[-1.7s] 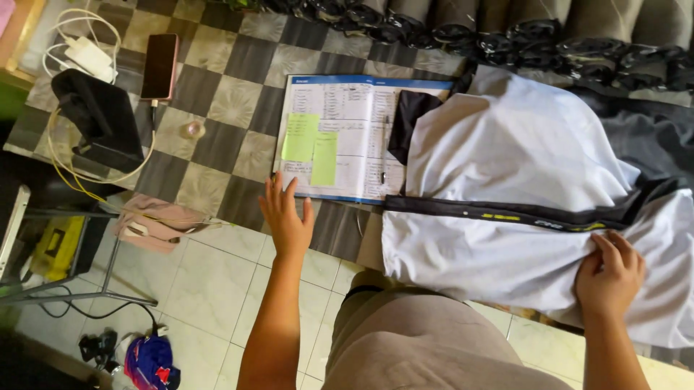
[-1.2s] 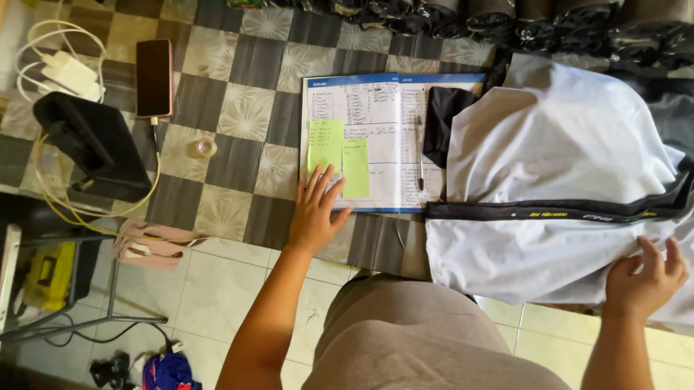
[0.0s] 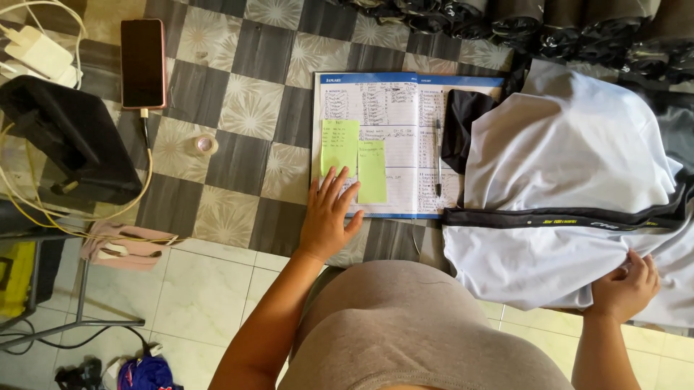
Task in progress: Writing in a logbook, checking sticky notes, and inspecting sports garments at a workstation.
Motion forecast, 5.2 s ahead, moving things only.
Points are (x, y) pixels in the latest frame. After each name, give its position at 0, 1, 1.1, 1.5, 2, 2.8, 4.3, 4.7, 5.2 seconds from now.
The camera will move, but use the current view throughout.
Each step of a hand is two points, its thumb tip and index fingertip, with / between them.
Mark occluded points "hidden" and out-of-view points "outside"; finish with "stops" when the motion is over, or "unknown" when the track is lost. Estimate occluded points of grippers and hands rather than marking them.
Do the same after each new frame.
narrow green sticky note: (372, 171) (372, 171) (372, 171) (372, 171) (372, 171) (370, 172) (377, 187) (385, 193) (266, 150)
left hand: (363, 210)/(359, 184) (361, 208)/(357, 183) (361, 208)/(357, 183) (362, 209)/(358, 182) (365, 211)/(364, 186) (366, 211)/(362, 187) (369, 217)/(365, 201) (366, 216)/(370, 211) (252, 177)/(254, 172)
right hand: (627, 274)/(632, 253) (628, 275)/(631, 252) (627, 275)/(632, 252) (628, 275)/(631, 252) (627, 275)/(630, 252) (627, 274)/(631, 250) (628, 274)/(632, 251) (628, 274)/(632, 248) (440, 201)/(422, 182)

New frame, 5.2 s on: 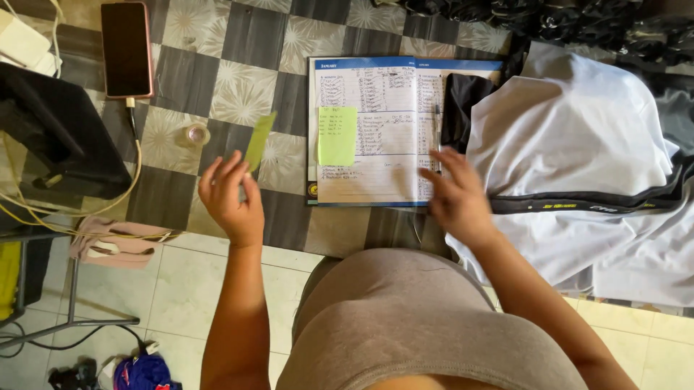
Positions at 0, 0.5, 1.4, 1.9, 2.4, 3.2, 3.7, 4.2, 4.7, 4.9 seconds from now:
blue-edged logbook: (403, 132) (403, 132) (403, 132) (403, 132) (403, 132) (403, 132) (403, 132) (405, 127) (417, 124) (420, 128)
narrow green sticky note: (259, 141) (270, 150) stops
wide green sticky note: (336, 135) (339, 132) (309, 127) (309, 128) (309, 127) (309, 128) (308, 127) (340, 131) hidden hidden
left hand: (246, 169)/(248, 164) (351, 162)/(335, 135) (304, 149)/(292, 122) (304, 151)/(292, 126) (303, 150)/(289, 124) (303, 152)/(290, 126) (303, 150)/(291, 126) (346, 169)/(350, 150) (323, 158)/(320, 124) (328, 154)/(324, 123)
right hand: (439, 189)/(421, 171) (356, 193)/(362, 155) (356, 195)/(350, 163) (356, 195)/(351, 162) (356, 194)/(351, 163) (356, 194)/(350, 162) (354, 196)/(355, 159) (357, 187)/(350, 164) (464, 198)/(459, 206) (543, 193)/(506, 173)

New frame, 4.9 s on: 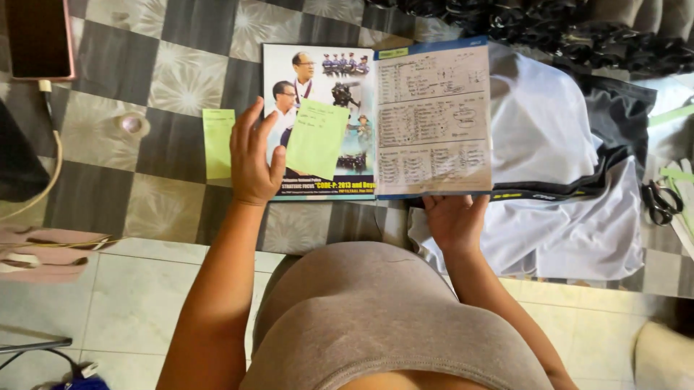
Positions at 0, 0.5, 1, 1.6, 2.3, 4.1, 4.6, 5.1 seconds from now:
blue-edged logbook: (376, 121) (372, 119) (370, 121) (369, 119) (370, 120) (376, 124) (375, 130) (368, 135)
right hand: (492, 183)/(458, 165) (449, 186)/(455, 170) (448, 189)/(456, 170) (448, 191)/(455, 173) (450, 192)/(455, 175) (454, 193)/(460, 177) (451, 189)/(457, 173) (444, 187)/(444, 169)

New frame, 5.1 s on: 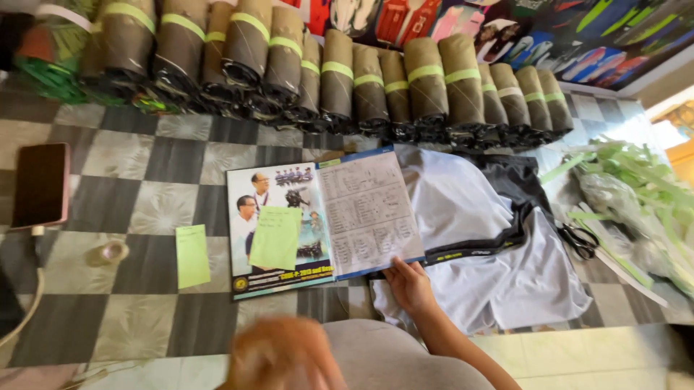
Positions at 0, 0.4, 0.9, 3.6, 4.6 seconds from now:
wide green sticky note: hidden (378, 195) (237, 226) (265, 233) (265, 233)
black and olive printed jersey: (121, 43) (121, 43) (121, 43) (158, 96) (426, 286)
light green paper band: (128, 14) (128, 14) (128, 14) (145, 86) (441, 294)
left hand: (281, 311)/(308, 329) (227, 257)/(241, 247) (252, 257)/(232, 237) (131, 104)/(178, 80) (443, 295)/(425, 267)
right hand: (395, 256)/(392, 241) (370, 256)/(359, 240) (354, 282)/(338, 275) (398, 267)/(386, 256) (453, 321)/(458, 273)

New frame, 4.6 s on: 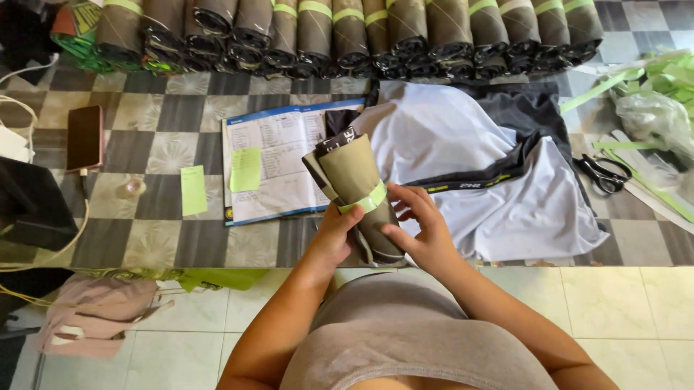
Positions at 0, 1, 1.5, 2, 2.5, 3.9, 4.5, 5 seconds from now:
black and olive printed jersey: (358, 197) (413, 227) (411, 239) (420, 246) (417, 248) (445, 205) (464, 207) (482, 208)
light green paper band: (365, 202) (423, 236) (420, 246) (427, 256) (424, 257) (287, 164) (274, 172) (274, 172)
left hand: (370, 204)/(368, 185) (419, 236)/(403, 206) (430, 254)/(394, 210) (447, 266)/(396, 211) (434, 264)/(397, 219) (275, 181)/(272, 173) (390, 201)/(388, 186) (415, 228)/(421, 215)
right hand: (381, 229)/(391, 185) (444, 231)/(436, 223) (436, 244)/(435, 235) (443, 257)/(444, 249) (444, 263)/(442, 253) (473, 219)/(498, 193) (525, 221)/(544, 199) (579, 215)/(580, 212)

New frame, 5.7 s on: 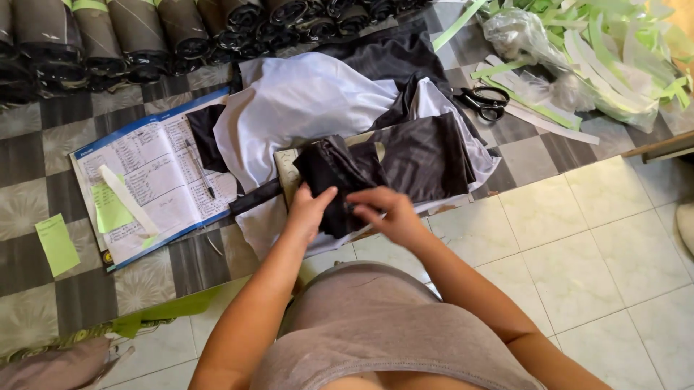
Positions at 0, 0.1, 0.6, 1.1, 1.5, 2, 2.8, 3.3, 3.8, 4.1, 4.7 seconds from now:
black and olive printed jersey: (380, 173) (363, 177) (322, 177) (358, 177) (361, 179) (350, 171) (343, 172) (348, 173) (344, 168) (339, 165) (322, 173)
light green paper band: (128, 202) (128, 202) (128, 202) (128, 202) (128, 202) (128, 202) (128, 202) (128, 202) (128, 202) (128, 202) (49, 190)
left hand: (332, 186)/(321, 175) (303, 180)/(282, 180) (165, 184)/(154, 176) (244, 195)/(243, 181) (300, 243)/(298, 229) (291, 241)/(292, 233) (322, 243)/(315, 220) (316, 246)/(305, 222) (234, 248)/(230, 231) (152, 254)/(125, 237) (3, 220)/outside
right hand: (360, 206)/(354, 191) (419, 170)/(423, 155) (516, 146)/(521, 130) (504, 161)/(512, 144) (353, 186)/(360, 179) (363, 191)/(366, 189) (353, 205)/(343, 202) (357, 204)/(349, 194) (340, 192)/(332, 186) (332, 188)/(324, 181) (328, 189)/(318, 182)

